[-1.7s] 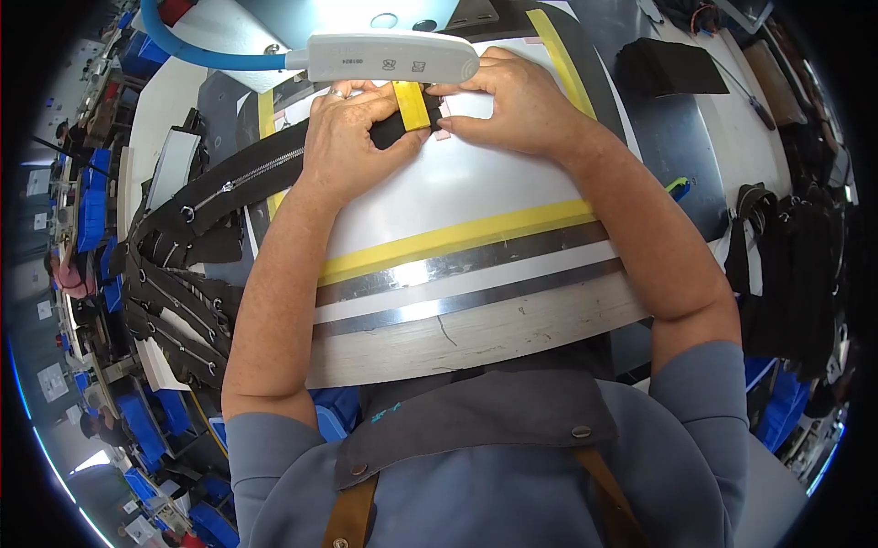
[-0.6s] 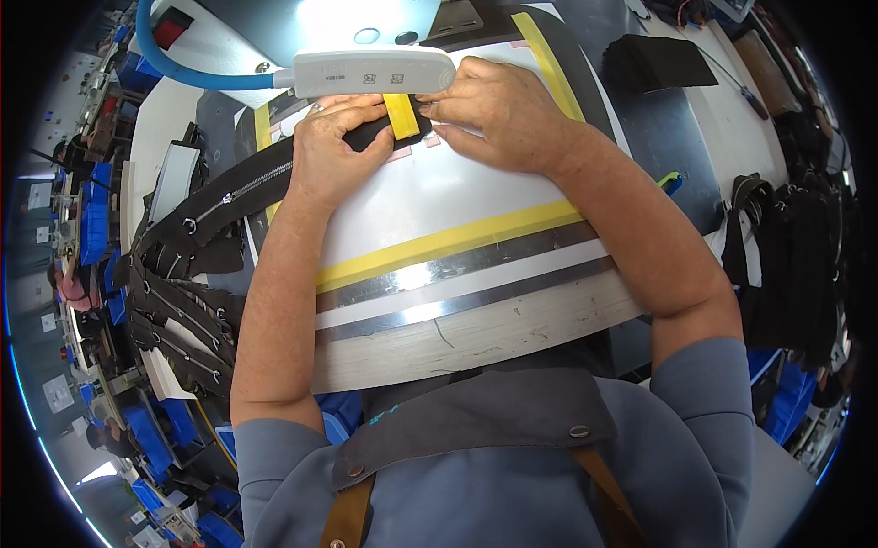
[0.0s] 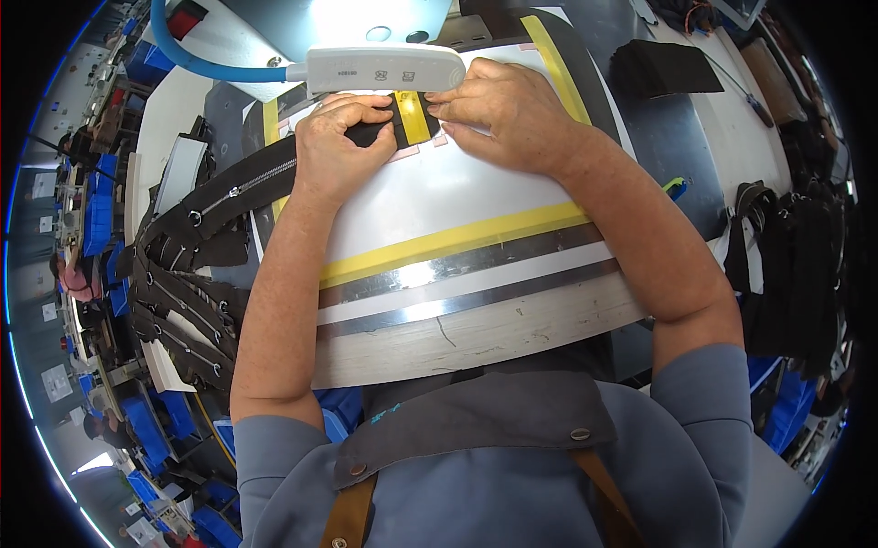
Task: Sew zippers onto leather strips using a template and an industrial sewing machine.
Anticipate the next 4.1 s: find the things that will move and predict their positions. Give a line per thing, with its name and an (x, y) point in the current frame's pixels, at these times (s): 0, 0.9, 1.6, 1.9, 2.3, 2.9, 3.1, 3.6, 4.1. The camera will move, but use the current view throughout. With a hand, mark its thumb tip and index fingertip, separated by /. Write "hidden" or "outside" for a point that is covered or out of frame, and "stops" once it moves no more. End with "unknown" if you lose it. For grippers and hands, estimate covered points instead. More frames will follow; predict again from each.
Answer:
dark zipper strip with plaid lining and attached leather panel: (244, 184) (242, 185) (212, 219) (305, 230) (337, 206) (409, 179) stops
left hand: (383, 127)/(385, 117) (245, 196)/(215, 184) (142, 162)/(165, 145) (220, 238)/(237, 216) (455, 227)/(462, 215) (414, 145)/(396, 140) (429, 114)/(406, 113) (410, 94)/(394, 88) (409, 104)/(385, 102)
right hand: (454, 125)/(437, 106) (478, 94)/(474, 78) (520, 245)/(321, 219) (506, 126)/(458, 129) (516, 75)/(494, 60) (461, 133)/(457, 84) (463, 134)/(456, 88) (465, 131)/(460, 88) (451, 131)/(441, 96)

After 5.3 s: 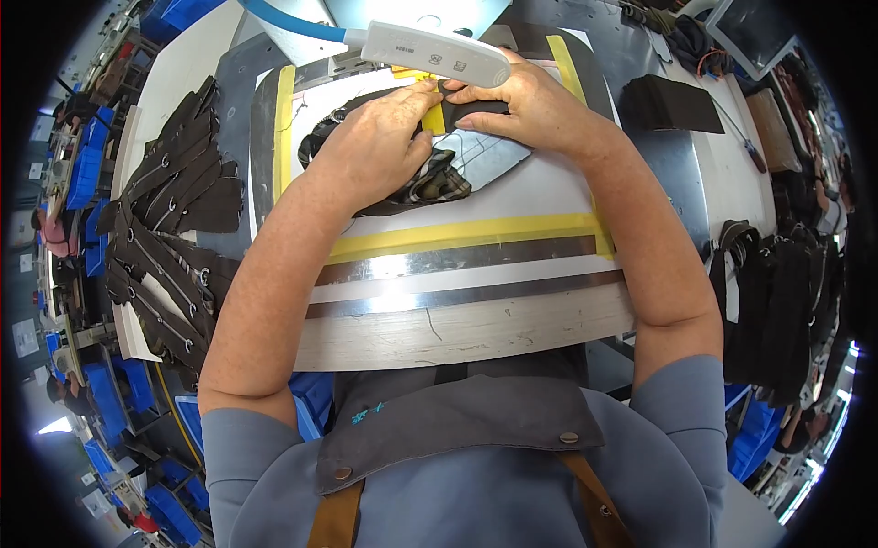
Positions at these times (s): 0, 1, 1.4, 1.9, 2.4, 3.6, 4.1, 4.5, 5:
dark zipper strip with plaid lining and attached leather panel: (418, 175) (421, 171) (425, 170) (430, 164) (427, 149) (426, 93) (434, 134) (491, 185) (738, 253)
left hand: (425, 126)/(433, 94) (422, 140)/(441, 113) (425, 139)/(440, 114) (429, 133)/(448, 113) (430, 127)/(446, 116) (255, 264)/(249, 237) (217, 327)/(172, 310) (206, 340)/(185, 311) (186, 354)/(171, 334)
right hand: (462, 130)/(455, 98) (466, 130)/(463, 100) (469, 132)/(463, 99) (473, 126)/(464, 91) (471, 121)/(465, 82) (487, 83)/(482, 49) (510, 111)/(485, 69) (607, 172)/(575, 124) (810, 246)/(828, 202)

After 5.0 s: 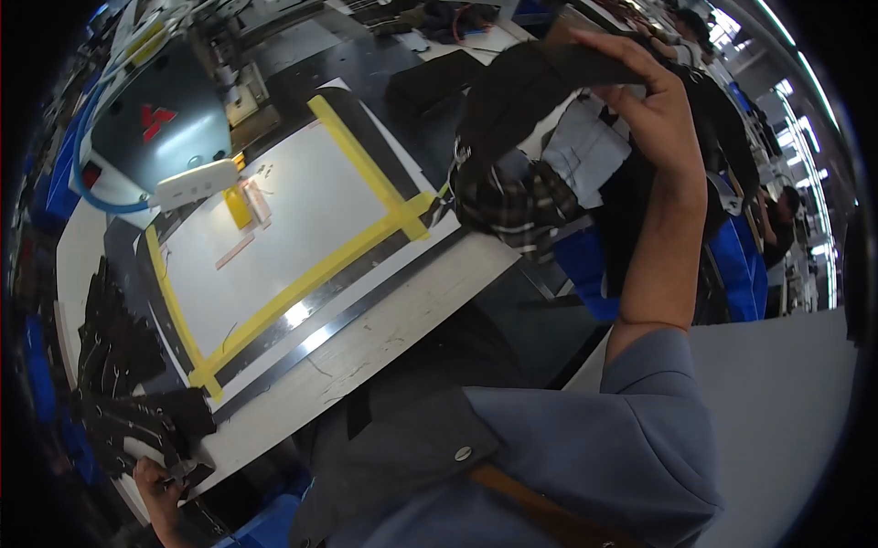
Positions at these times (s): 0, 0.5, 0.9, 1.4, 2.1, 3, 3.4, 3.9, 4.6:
dark zipper strip with plaid lining and attached leather panel: (528, 151) (711, 127) (680, 136) hidden hidden hidden hidden hidden hidden
dark zipper strip with plaid lining and ring pulls: (137, 432) (130, 392) (177, 341) (177, 362) (164, 376) (148, 323) (147, 302) (154, 292) (152, 289)
left hand: (183, 490)/(163, 477) (113, 365)/(107, 347) (184, 312)/(174, 296) (284, 286)/(267, 272) (207, 342)/(216, 307) (244, 215)/(235, 216) (242, 199)/(234, 191) (251, 217)/(243, 197) (241, 233)/(245, 218)
right hand: (595, 86)/(585, 37) (722, 164)/(744, 156) (699, 138)/(711, 140) (367, 224)/(347, 176) (263, 242)/(285, 252) (289, 225)/(287, 214) (280, 213)/(271, 200) (282, 217)/(271, 198) (284, 208)/(270, 193)

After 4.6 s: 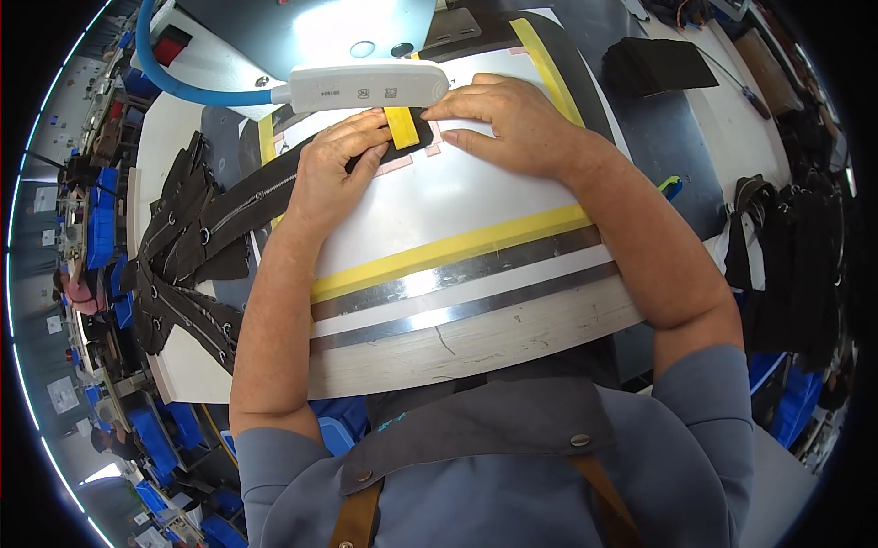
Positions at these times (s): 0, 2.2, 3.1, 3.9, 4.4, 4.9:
dark rectangular leather panel with pale backing: hidden (662, 61) (658, 66) (492, 135) (474, 105) (472, 103)
left hand: (379, 151)/(389, 135) (378, 143)/(378, 135) (396, 105)/(383, 105) (452, 148)/(455, 152) (411, 149)/(403, 106) (419, 158)/(420, 119)
right hand: (447, 140)/(432, 116) (451, 137)/(433, 115) (649, 77)/(664, 64) (486, 178)/(476, 162) (488, 95)/(438, 103) (482, 90)/(429, 99)

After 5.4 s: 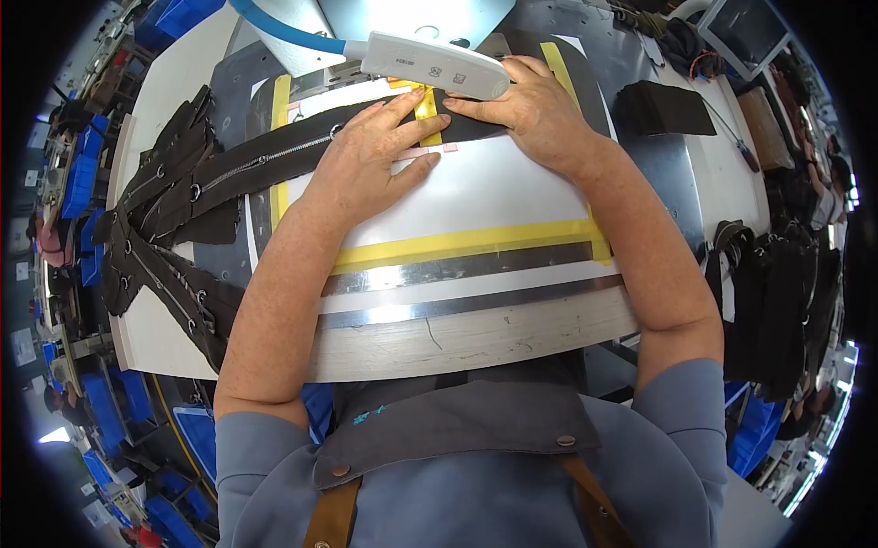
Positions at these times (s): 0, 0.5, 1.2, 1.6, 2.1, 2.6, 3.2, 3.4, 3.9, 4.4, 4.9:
dark zipper strip with plaid lining and ring pulls: (254, 164) (256, 163) (256, 159) (255, 153) (243, 146) (238, 142) (233, 159) (226, 162) (66, 214) (208, 219) (225, 229)
dark rectangular leather panel with pale backing: (494, 112) (494, 111) (498, 105) (496, 94) (491, 67) (495, 60) (496, 109) (491, 109) (170, 68) (95, 256) (118, 244)
left hand: (432, 156)/(438, 122) (435, 158)/(442, 123) (441, 153)/(446, 118) (439, 144)/(444, 110) (428, 148)/(431, 119) (367, 117)/(360, 96) (345, 139)/(305, 109) (332, 147)/(297, 121) (35, 220)/(55, 178) (146, 210)/(137, 203) (396, 185)/(374, 192)
right hand: (490, 107)/(456, 104) (487, 108)/(455, 102) (489, 101)/(451, 97) (494, 87)/(459, 88) (498, 59)/(450, 61) (503, 58)/(449, 56) (496, 101)/(456, 97) (499, 109)/(457, 100) (443, 238)/(424, 185) (380, 268)/(367, 210) (436, 203)/(434, 171)

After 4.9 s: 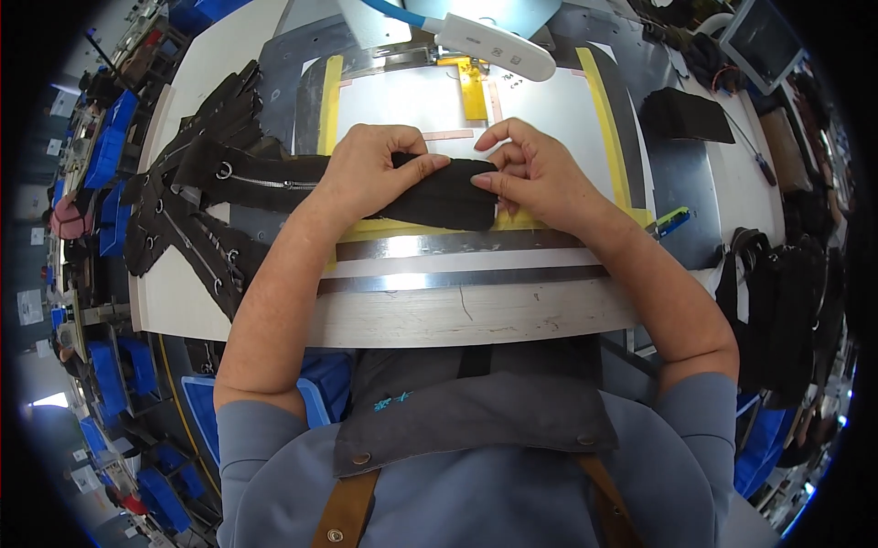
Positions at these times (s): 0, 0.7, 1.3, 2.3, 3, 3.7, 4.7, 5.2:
dark zipper strip with plaid lining and ring pulls: (274, 182) (306, 124) (313, 121) (309, 124) (298, 126) (292, 134) (381, 133) (407, 111)
dark rectangular leather panel with pale backing: (165, 178) (198, 149) (201, 153) (199, 160) (196, 161) hidden (577, 148) (645, 108)
left hand: (444, 161)/(422, 168) (441, 92)/(419, 91) (450, 108)/(446, 91) (448, 127)/(447, 101) (438, 115)/(429, 91) (247, 125)/(239, 128) (461, 223)/(487, 161) (502, 170)/(484, 158)
right hand: (482, 181)/(481, 152) (498, 114)/(497, 101) (496, 110)/(496, 100) (511, 118)/(501, 106) (511, 117)/(499, 104) (519, 119)/(509, 105) (562, 114)/(542, 88) (626, 83)/(610, 68)

